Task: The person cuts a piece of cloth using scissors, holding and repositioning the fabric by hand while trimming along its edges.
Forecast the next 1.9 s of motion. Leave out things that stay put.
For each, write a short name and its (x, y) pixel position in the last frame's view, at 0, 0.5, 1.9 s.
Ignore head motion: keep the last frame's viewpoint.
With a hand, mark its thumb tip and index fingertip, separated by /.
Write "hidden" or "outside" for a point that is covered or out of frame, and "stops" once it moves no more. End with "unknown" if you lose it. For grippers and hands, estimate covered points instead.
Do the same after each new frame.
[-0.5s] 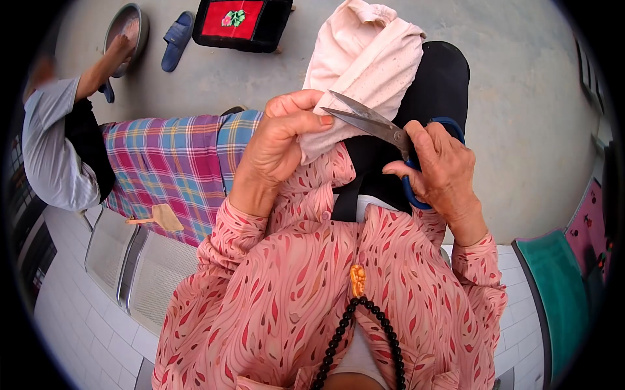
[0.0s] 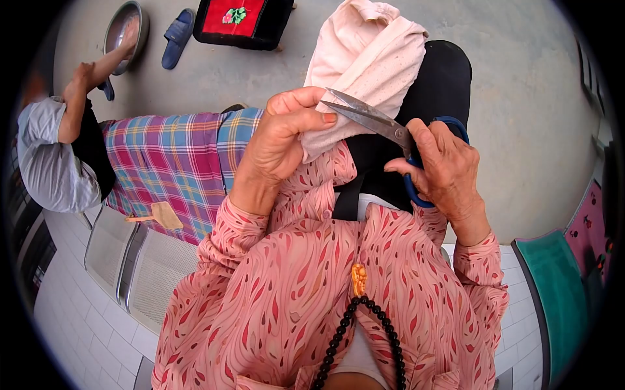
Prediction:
blue-handled scissors: (399, 135) (400, 134) (414, 134)
left hand: (331, 118)/(349, 97) (340, 125)/(352, 104) (344, 114)/(353, 98)

